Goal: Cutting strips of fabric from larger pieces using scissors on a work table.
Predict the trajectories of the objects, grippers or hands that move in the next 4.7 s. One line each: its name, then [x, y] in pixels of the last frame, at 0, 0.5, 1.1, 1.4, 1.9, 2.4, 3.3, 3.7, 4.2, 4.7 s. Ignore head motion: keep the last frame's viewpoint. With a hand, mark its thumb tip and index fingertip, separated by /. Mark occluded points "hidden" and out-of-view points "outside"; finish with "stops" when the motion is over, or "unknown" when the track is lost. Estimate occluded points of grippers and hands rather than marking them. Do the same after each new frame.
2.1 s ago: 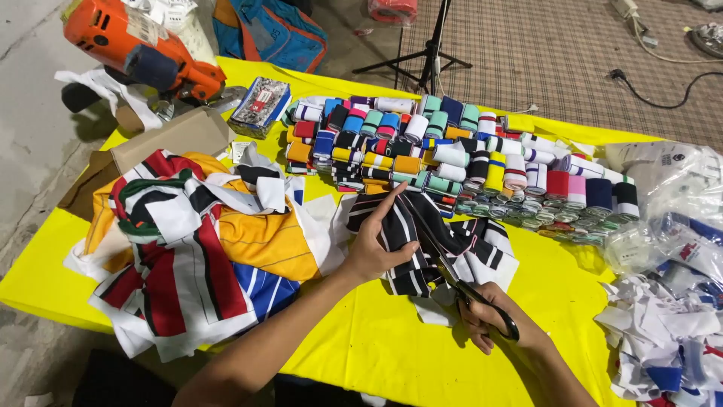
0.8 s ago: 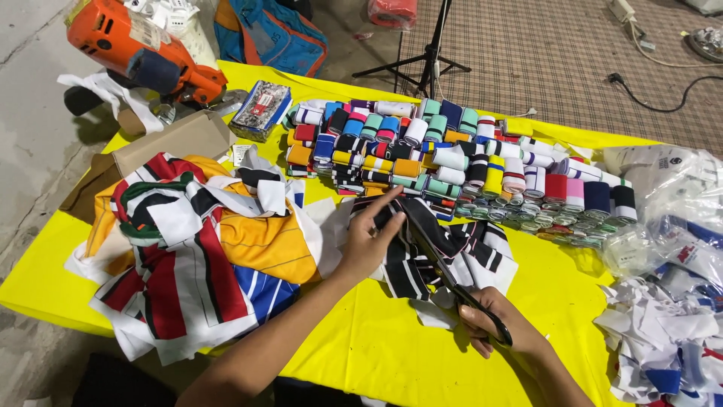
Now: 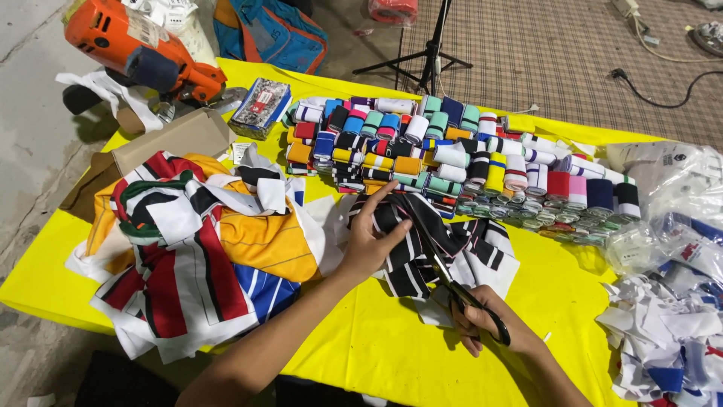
left hand: [409, 225]/[396, 183] [411, 228]/[403, 189] [395, 214]/[377, 178] [395, 210]/[390, 186] [406, 225]/[394, 184] [410, 229]/[397, 188] [412, 232]/[395, 185] stops

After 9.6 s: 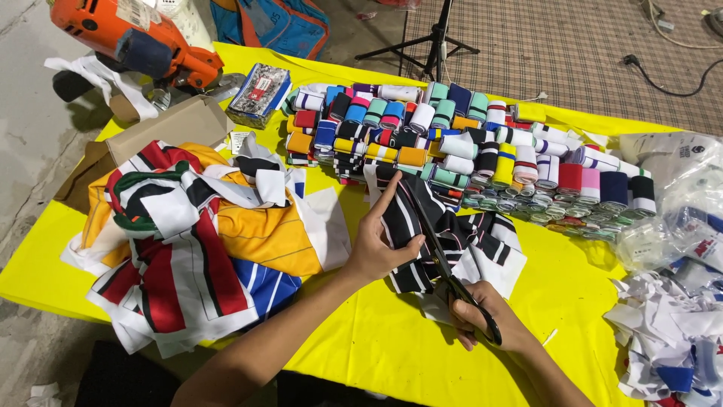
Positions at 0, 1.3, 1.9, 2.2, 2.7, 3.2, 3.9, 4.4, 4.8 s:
black-handled scissors: [448, 276] [447, 275] [450, 279] [451, 279] [455, 277] [463, 248] [490, 216] [478, 226] [481, 223]
black fabric with white stripes: [416, 233] [415, 232] [415, 236] [415, 235] [416, 236] [422, 236] [438, 237] [427, 245] [429, 253]
left hand: [423, 241]/[400, 176] [423, 240]/[401, 175] [411, 221]/[401, 174] [415, 226]/[405, 178] [403, 210]/[382, 166] [411, 215]/[398, 190] [439, 258]/[432, 208] [408, 218]/[386, 182] [403, 213]/[390, 183]
right hand: [452, 304]/[467, 324] [447, 302]/[466, 326] [457, 310]/[466, 336] [459, 310]/[467, 331] [465, 308]/[471, 324] [452, 289]/[431, 274] [446, 257]/[458, 270] [447, 276]/[461, 286] [455, 277]/[469, 285]

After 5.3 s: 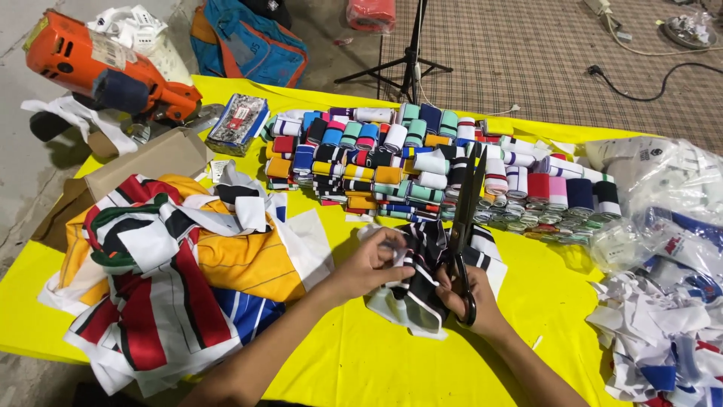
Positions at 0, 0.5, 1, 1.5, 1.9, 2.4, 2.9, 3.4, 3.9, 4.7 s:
black-handled scissors: [461, 235] [455, 235] [448, 237] [448, 242] [450, 239] [451, 235] [446, 238] [441, 244] [445, 270] [453, 261]
left hand: [411, 272]/[406, 248] [393, 257]/[416, 232] [399, 258]/[418, 256] [408, 255]/[417, 247] [409, 257]/[415, 253] [414, 268]/[427, 254] [408, 269]/[422, 275] [408, 273]/[418, 274] [392, 247]/[387, 234] [389, 239]/[389, 228]
right hand: [436, 289]/[447, 294] [433, 290]/[445, 296] [429, 286]/[443, 291] [429, 282]/[446, 290] [430, 281]/[445, 288] [430, 275]/[436, 269] [426, 277]/[433, 276] [426, 284]/[432, 285] [442, 304]/[458, 304] [465, 298]/[472, 304]

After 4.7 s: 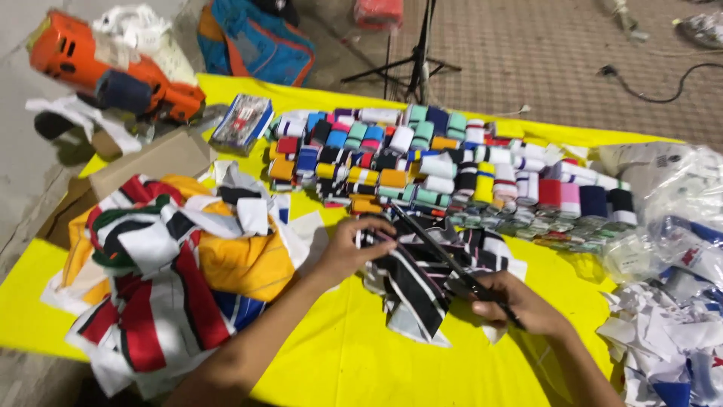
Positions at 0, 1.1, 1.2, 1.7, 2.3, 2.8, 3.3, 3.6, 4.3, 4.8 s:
black-handled scissors: [460, 269] [457, 284] [458, 284] [459, 283] [461, 283] [459, 283] [460, 283] stops
right hand: [472, 308]/[479, 313] [481, 320]/[496, 331] [483, 320]/[493, 330] [490, 317]/[498, 330] [490, 314]/[496, 330] [484, 319]/[494, 332] [484, 317]/[495, 335] [484, 318]/[496, 337] [482, 317]/[496, 337] [484, 315]/[503, 340]

